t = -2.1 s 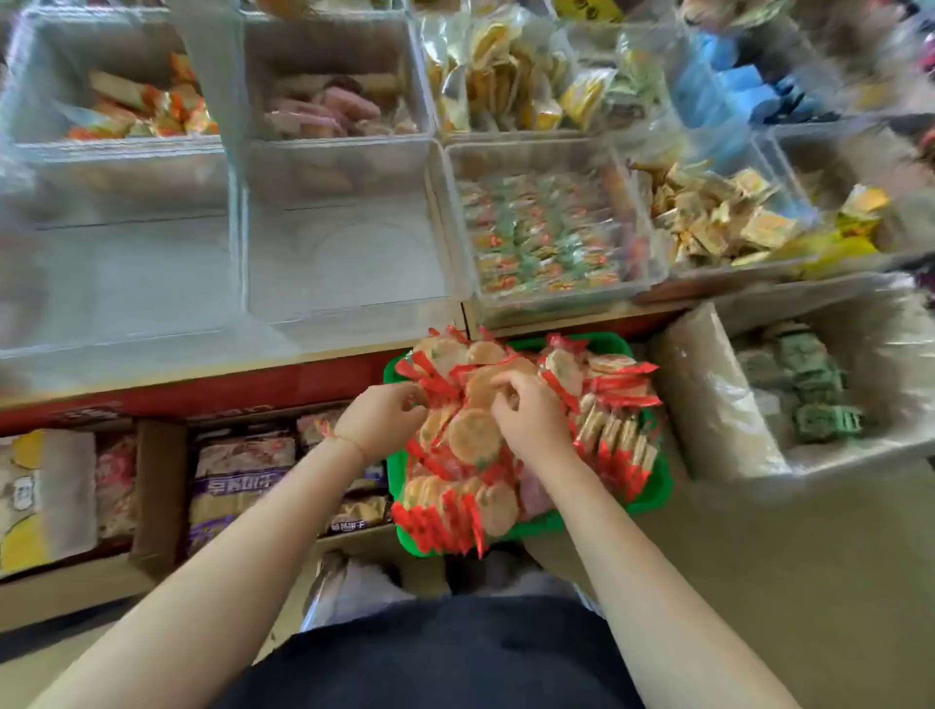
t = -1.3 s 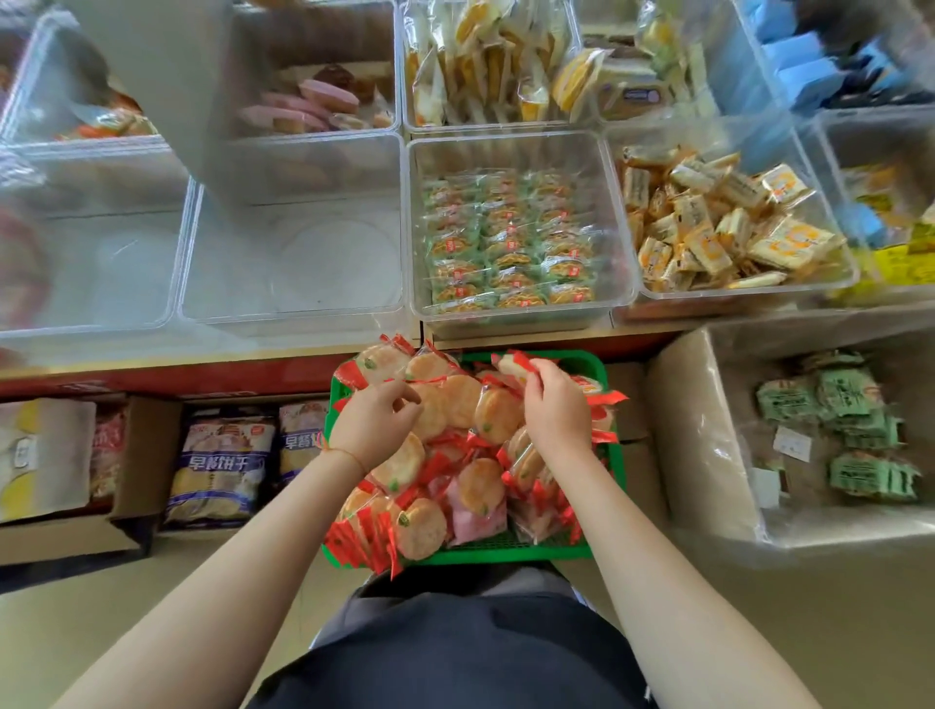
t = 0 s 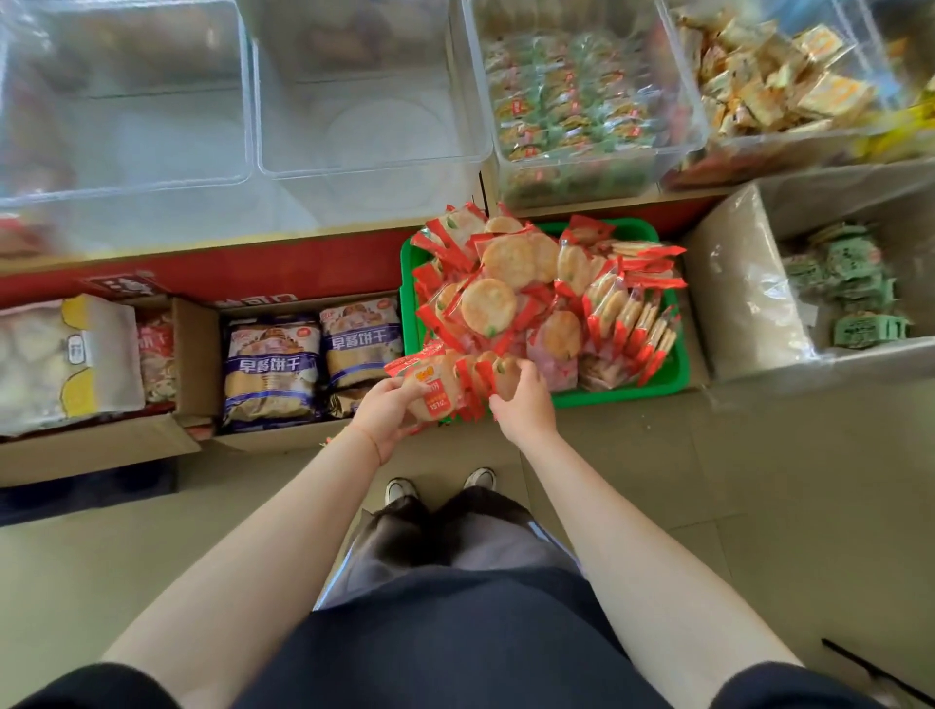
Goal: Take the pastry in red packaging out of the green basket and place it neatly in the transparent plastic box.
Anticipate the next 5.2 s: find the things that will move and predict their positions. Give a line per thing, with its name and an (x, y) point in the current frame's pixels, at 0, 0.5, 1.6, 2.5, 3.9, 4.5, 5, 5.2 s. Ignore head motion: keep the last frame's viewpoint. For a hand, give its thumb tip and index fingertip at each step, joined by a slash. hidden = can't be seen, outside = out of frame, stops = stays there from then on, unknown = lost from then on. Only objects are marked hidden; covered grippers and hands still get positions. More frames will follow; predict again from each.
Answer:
round pastry in red-edged wrapper: (430, 383) (426, 372) outside (17, 162) (73, 190) hidden hidden hidden
round pastry in red-edged wrapper: (501, 376) (525, 373) outside (60, 104) (96, 181) (94, 197) stops
left hand: (430, 390)/(423, 385) (419, 371)/(418, 367) outside outside/(36, 132) (31, 161)/(65, 177) (40, 178)/(59, 166) (292, 235)/(303, 245) (394, 243)/(405, 238)
right hand: (490, 393)/(519, 361) (535, 381)/(538, 363) (34, 139)/(48, 171) (107, 70)/(104, 90) (106, 187)/(108, 195) (88, 146)/(75, 154) (356, 224)/(347, 220) (465, 236)/(478, 216)

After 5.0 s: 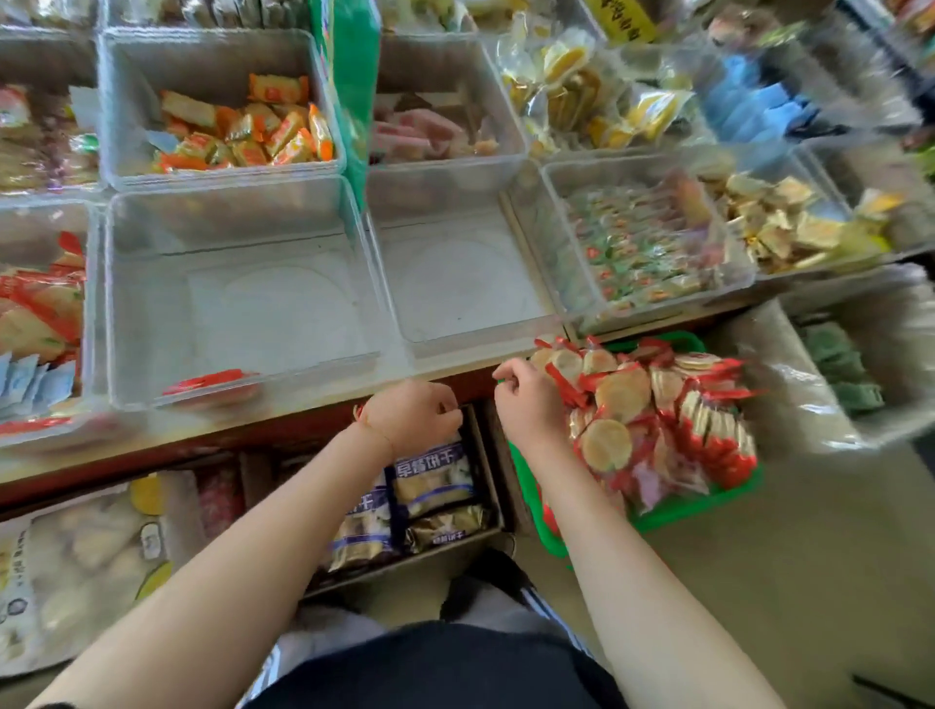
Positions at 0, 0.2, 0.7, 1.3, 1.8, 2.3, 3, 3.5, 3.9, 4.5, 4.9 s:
round pastry in red-edged wrapper: hidden hidden hidden (611, 384) (552, 418) (531, 399) (233, 417) (164, 333) (215, 330) (241, 338) (266, 371)
round pastry in red-edged wrapper: hidden hidden hidden hidden hidden (581, 374) (278, 412) (265, 313) (284, 359) hidden hidden
left hand: (458, 409)/(456, 412) (542, 400)/(539, 390) (592, 393)/(573, 369) (632, 374)/(627, 378) (565, 407)/(555, 405) (546, 403)/(525, 399) (228, 404)/(210, 392) (172, 351)/(157, 337) (196, 344)/(187, 330) (212, 350)/(219, 333) (212, 365)/(208, 392)
right hand: (508, 388)/(494, 383) (595, 383)/(599, 362) (597, 395)/(630, 352) (640, 361)/(616, 367) (600, 452)/(611, 401) (575, 393)/(569, 354) (283, 398)/(288, 377) (291, 307)/(297, 301) (283, 341)/(275, 343) (240, 340)/(222, 320) (281, 353)/(277, 365)

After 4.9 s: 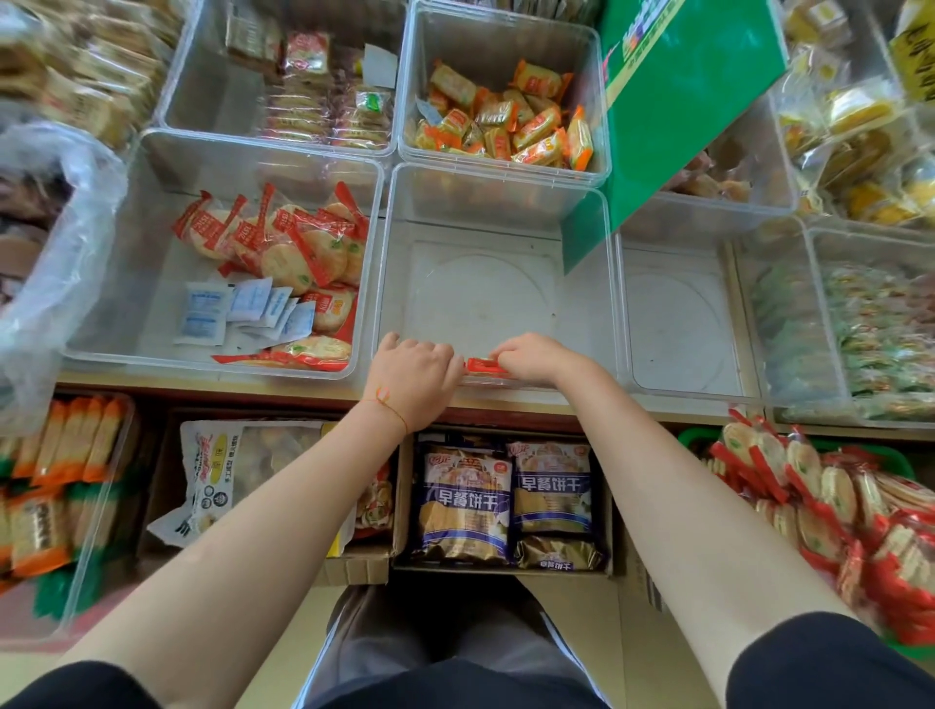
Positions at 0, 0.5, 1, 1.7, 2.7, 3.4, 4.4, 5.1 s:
round pastry in red-edged wrapper: (484, 368) (494, 370) (505, 371) stops
round pastry in red-edged wrapper: hidden hidden hidden (909, 515) (923, 528) (901, 501) (460, 334) (501, 334)
round pastry in red-edged wrapper: hidden hidden hidden hidden (896, 552) outside (581, 400) (551, 368)
left hand: (455, 354)/(438, 376) (546, 381)/(537, 392) (790, 496)/(778, 500) (911, 534)/(915, 537) (933, 511)/(908, 521) (912, 514)/(879, 490) (460, 356)/(446, 333) (502, 333)/(487, 322)
right hand: (506, 357)/(487, 362) (612, 401)/(588, 408) (835, 497)/(818, 497) (908, 518)/(900, 493) (924, 560)/(884, 539) outside (593, 364)/(558, 369) (589, 362)/(561, 356)

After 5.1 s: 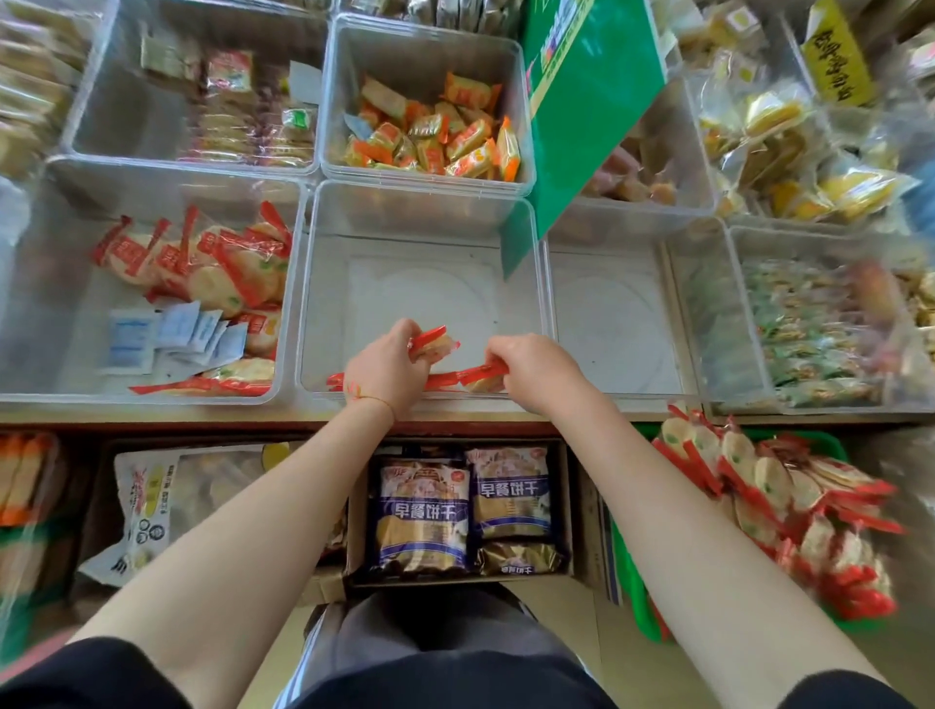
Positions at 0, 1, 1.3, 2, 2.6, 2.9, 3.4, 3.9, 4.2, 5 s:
round pastry in red-edged wrapper: (431, 346) (442, 351) (469, 331) (469, 385) hidden hidden hidden hidden hidden hidden
round pastry in red-edged wrapper: hidden hidden hidden hidden hidden (702, 448) (717, 453) (818, 460) (729, 458) (341, 382)
round pastry in red-edged wrapper: hidden hidden hidden hidden hidden hidden (781, 459) (903, 490) (848, 494) (439, 417)
left hand: (432, 345)/(417, 336) (441, 349)/(434, 336) (436, 362)/(428, 338) (434, 364)/(434, 369) (586, 455)/(587, 460) (682, 476)/(681, 466) (718, 486)/(706, 450) (832, 459)/(799, 439) (748, 464)/(714, 446) (335, 405)/(324, 391)
right hand: (517, 370)/(491, 365) (444, 352)/(437, 321) (491, 323)/(485, 322) (478, 371)/(488, 387) (650, 448)/(634, 440) (723, 483)/(743, 430) (758, 479)/(760, 433) (849, 480)/(819, 459) (818, 483)/(788, 445) (450, 431)/(444, 391)

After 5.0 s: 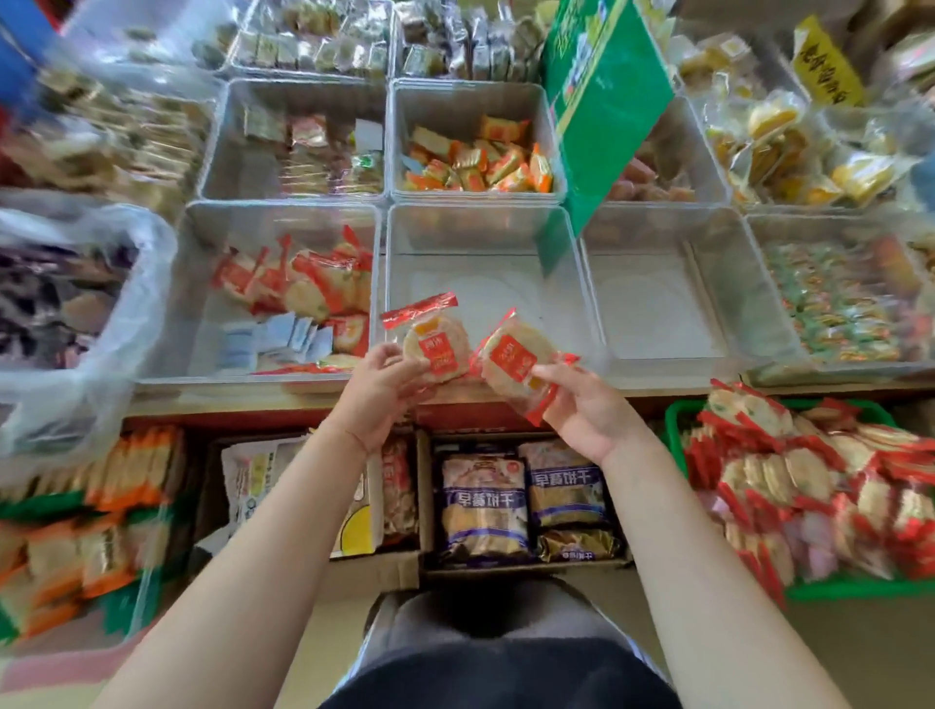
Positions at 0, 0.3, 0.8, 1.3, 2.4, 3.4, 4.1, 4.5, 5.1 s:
round pastry in red-edged wrapper: (517, 361) (480, 368) (512, 285) (442, 326) (443, 340) stops
round pastry in red-edged wrapper: hidden hidden hidden hidden hidden hidden (773, 417) (830, 412) (846, 425)
left hand: (429, 364)/(418, 354) (446, 351)/(449, 339) (429, 321)/(439, 319) (414, 339)/(405, 308) (419, 341)/(415, 299) (496, 353)/(480, 375) (759, 423)/(735, 403) (742, 429)/(735, 414) (746, 435)/(738, 420)
right hand: (525, 376)/(512, 354) (491, 357)/(476, 356) (521, 293)/(520, 280) (452, 327)/(440, 319) (470, 340)/(467, 337) (547, 353)/(536, 361) (757, 450)/(759, 400) (816, 411)/(804, 401) (850, 418)/(837, 421)

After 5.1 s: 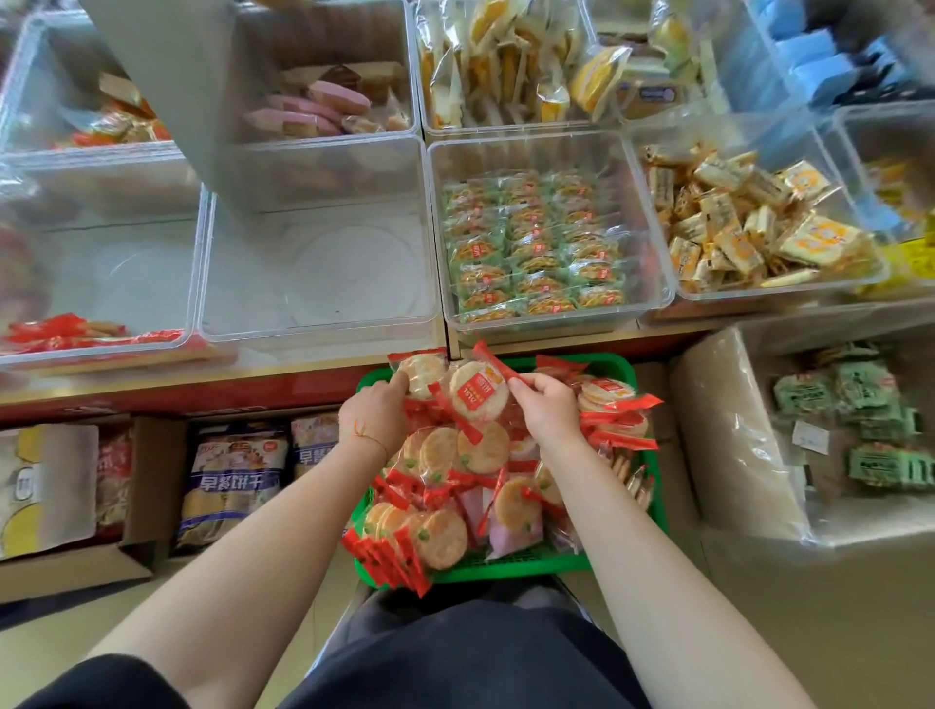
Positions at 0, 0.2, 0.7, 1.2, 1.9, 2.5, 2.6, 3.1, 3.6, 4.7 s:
round pastry in red-edged wrapper: (422, 374) (422, 368) (423, 360) (414, 383) (36, 403) outside outside (30, 288) (74, 256) (79, 339)
round pastry in red-edged wrapper: (478, 390) (473, 398) (442, 400) (469, 399) (124, 420) (46, 277) (59, 285) (101, 328) stops
left hand: (398, 407)/(400, 388) (398, 404)/(396, 390) (400, 394)/(416, 366) (403, 370)/(391, 364) (16, 410)/(22, 387) outside outside (10, 303)/(3, 308) (4, 307)/(14, 284) outside/(29, 333)
right hand: (513, 379)/(505, 383) (509, 378)/(504, 380) (467, 374)/(464, 380) (478, 370)/(463, 374) (124, 380)/(160, 388) (79, 292)/(87, 269) (87, 287)/(93, 270) (92, 293)/(101, 262) (89, 242)/(84, 243) (102, 350)/(99, 361)

